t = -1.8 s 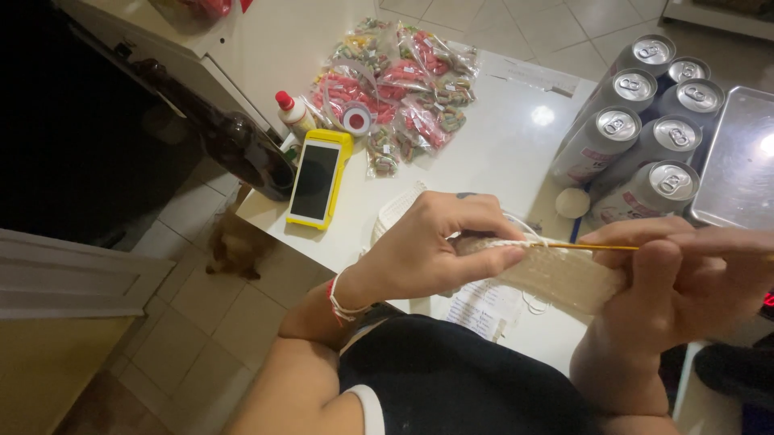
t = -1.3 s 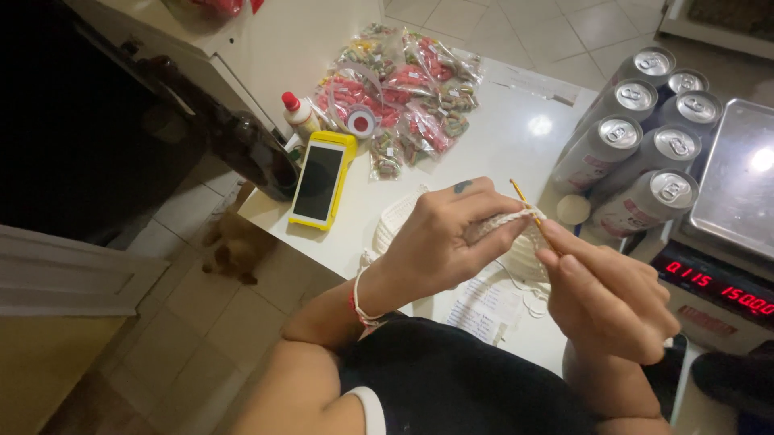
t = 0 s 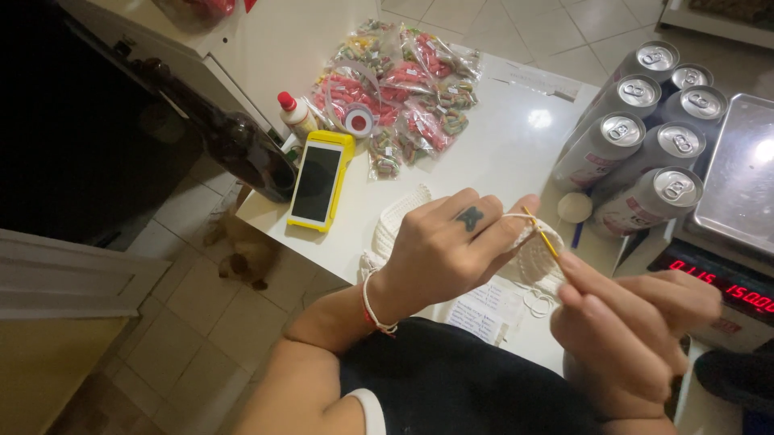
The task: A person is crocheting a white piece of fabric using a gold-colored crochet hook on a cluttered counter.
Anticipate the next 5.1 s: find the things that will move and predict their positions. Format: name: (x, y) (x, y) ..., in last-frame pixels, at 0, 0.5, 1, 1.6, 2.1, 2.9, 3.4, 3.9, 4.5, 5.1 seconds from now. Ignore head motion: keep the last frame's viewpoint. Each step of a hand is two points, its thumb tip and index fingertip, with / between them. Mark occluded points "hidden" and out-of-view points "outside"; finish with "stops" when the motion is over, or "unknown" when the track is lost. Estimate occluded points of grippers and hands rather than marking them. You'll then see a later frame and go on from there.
gold crochet hook: (568, 268) (625, 253) (639, 244) (628, 233) (621, 264) (619, 255) (606, 228) (555, 272) (627, 248) (614, 249)
white crocheted fabric: (530, 251) (555, 277) (518, 303) (538, 267) (540, 252) (551, 257) (543, 262) (532, 250) (550, 283) (495, 322)
left hand: (532, 217)/(529, 205) (535, 271)/(560, 243) (520, 290)/(526, 298) (532, 267)/(543, 260) (534, 255)/(545, 236) (537, 256)/(529, 256) (528, 253)/(534, 246) (532, 215)/(526, 209) (535, 277)/(550, 265) (510, 305)/(495, 314)
right hand: (582, 284)/(592, 316) (642, 263)/(660, 252) (657, 241)/(663, 233) (641, 216)/(657, 228) (680, 277)/(675, 280) (637, 256)/(671, 259) (621, 221)/(634, 223) (563, 289)/(568, 311) (639, 246)/(657, 242) (632, 244)/(637, 237)

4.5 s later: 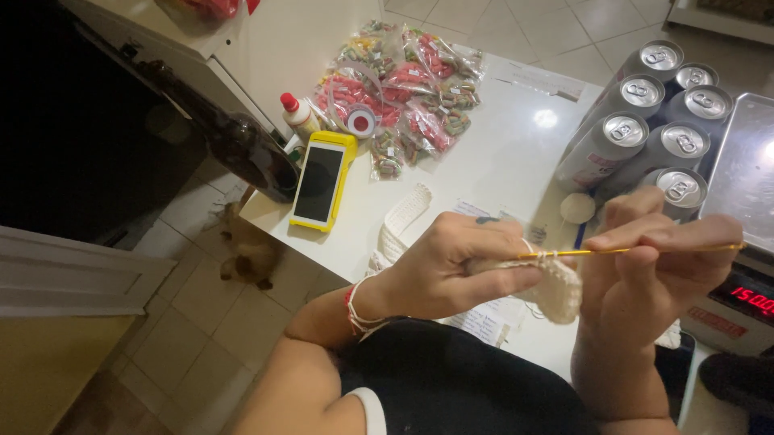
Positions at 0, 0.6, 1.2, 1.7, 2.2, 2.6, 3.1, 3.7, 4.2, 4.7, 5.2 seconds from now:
gold crochet hook: (626, 250) (613, 251) (618, 237) (614, 273) (573, 259) (645, 251) (618, 243) (582, 270) (643, 258) (584, 240) (590, 227)
white crocheted fabric: (549, 285) (493, 324) (534, 274) (536, 251) (542, 259) (538, 269) (549, 258) (546, 278) (520, 316) (521, 309) (543, 274)
left hand: (534, 279)/(549, 267) (508, 306)/(494, 316) (531, 269)/(536, 266) (527, 255)/(533, 235) (530, 259)/(546, 233) (528, 258)/(530, 255) (536, 250)/(546, 231) (536, 266)/(559, 233) (521, 300)/(524, 302) (526, 295)/(527, 297) (517, 258)/(530, 258)
right hand: (638, 248)/(657, 243) (632, 246)/(637, 239) (633, 232)/(646, 233) (631, 273)/(682, 296) (571, 261)/(589, 256) (656, 241)/(684, 247) (626, 239)/(648, 241) (582, 282)/(589, 286) (656, 258)/(671, 254) (600, 227)/(606, 236) (596, 214)/(591, 229)

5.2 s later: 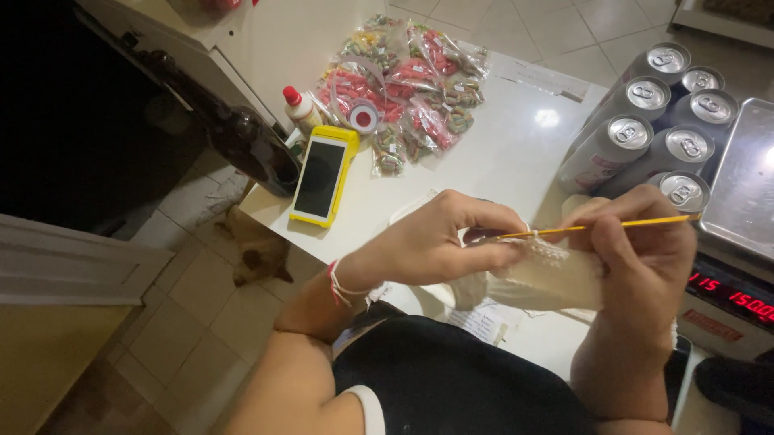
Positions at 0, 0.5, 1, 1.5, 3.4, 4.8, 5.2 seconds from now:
gold crochet hook: (593, 227) (588, 219) (647, 230) (637, 268) (562, 277) (590, 230) (645, 248)
white crocheted fabric: (544, 273) (540, 275) (564, 283) (560, 278) (541, 267) (540, 289) (540, 272)
left hand: (519, 257)/(531, 257) (470, 259)/(511, 257) (524, 262)/(539, 256) (518, 252)/(534, 238) (533, 235)/(528, 234) (536, 287)/(538, 280) (540, 274)/(546, 256)
right hand: (599, 214)/(593, 229) (583, 207)/(586, 231) (645, 211)/(656, 223) (639, 252)/(678, 262) (571, 294)/(579, 314) (606, 219)/(615, 229) (653, 234)/(676, 239)

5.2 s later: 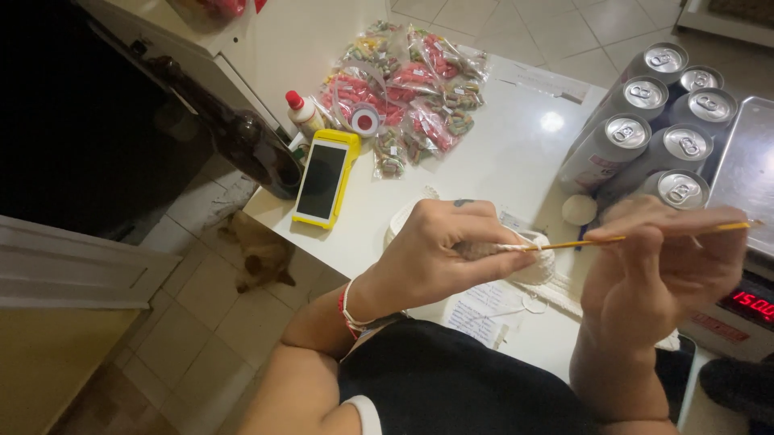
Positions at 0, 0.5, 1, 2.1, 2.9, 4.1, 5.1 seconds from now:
gold crochet hook: (631, 237) (579, 287) (585, 248) (540, 263) (600, 245) (632, 234) (613, 258)
white crocheted fabric: (527, 261) (535, 241) (541, 243) (539, 244) (491, 320) (541, 272) (547, 267)
left hand: (527, 263)/(534, 245) (522, 238)/(525, 223) (525, 249)/(532, 219) (525, 225)/(522, 222) (509, 313)/(508, 310) (515, 268)/(517, 257) (523, 256)/(531, 241)
right hand: (638, 222)/(661, 227) (584, 295)/(629, 332) (589, 252)/(631, 258) (552, 282)/(549, 297) (605, 232)/(620, 231) (640, 222)/(647, 227) (621, 264)/(661, 260)

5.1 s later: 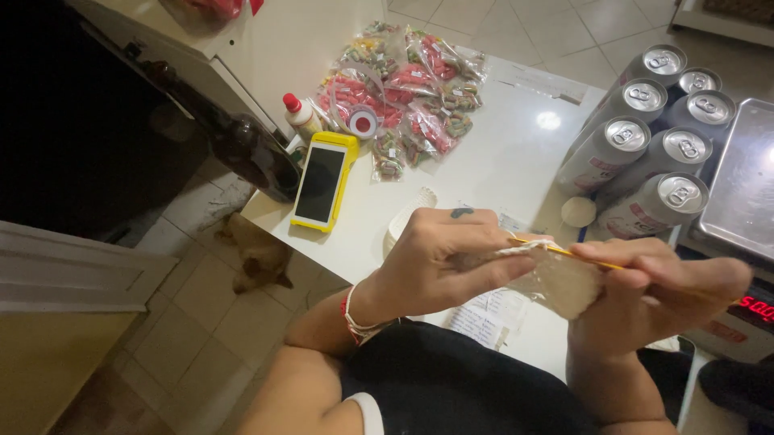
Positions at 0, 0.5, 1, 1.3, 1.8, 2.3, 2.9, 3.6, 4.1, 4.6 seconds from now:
gold crochet hook: (617, 267) (610, 238) (545, 277) (587, 267) (642, 248) (576, 227) (641, 241) (566, 265) (649, 250) (604, 274)
white crocheted fabric: (551, 278) (542, 277) (538, 262) (549, 283) (536, 305) (525, 292) (549, 277) (526, 265) (539, 268) (544, 259)
left hand: (528, 267)/(535, 252) (524, 272)/(532, 260) (532, 229)/(520, 231) (534, 274)/(555, 236) (530, 299)/(528, 298) (525, 286)/(531, 283) (529, 271)/(526, 250) (528, 261)/(542, 232) (518, 259)/(535, 246) (531, 230)/(520, 225)
right hand: (626, 274)/(665, 270) (629, 227)/(635, 234) (552, 299)/(558, 309) (604, 286)/(638, 279) (655, 248)/(662, 241) (588, 213)/(591, 226) (649, 228)/(654, 235) (556, 269)/(579, 286) (668, 248)/(691, 244) (621, 269)/(691, 282)

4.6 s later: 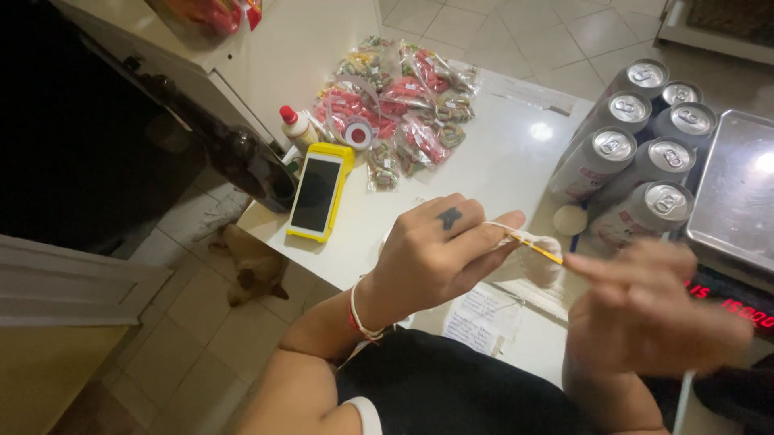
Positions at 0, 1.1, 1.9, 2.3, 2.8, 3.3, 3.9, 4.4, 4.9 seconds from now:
gold crochet hook: (593, 275) (618, 240) (613, 237) (628, 277) (535, 272) (637, 261) (610, 253) (564, 275) (639, 267)
white crocheted fabric: (532, 260) (510, 312) (522, 270) (529, 261) (532, 262) (546, 267) (549, 262) (539, 284) (549, 313)
left hand: (520, 232)/(510, 228) (511, 303)/(524, 295) (520, 270)/(528, 259) (519, 261)/(531, 241) (526, 254)/(530, 237) (527, 269)/(535, 258) (535, 254)/(540, 234) (535, 270)/(550, 234) (536, 303)/(543, 295)
right hand: (609, 271)/(674, 281) (629, 236)/(638, 230) (623, 226)/(638, 230) (669, 287)/(716, 293) (537, 289)/(549, 305) (646, 258)/(673, 257) (620, 246)/(644, 255) (561, 293)/(572, 299) (647, 262)/(667, 258)

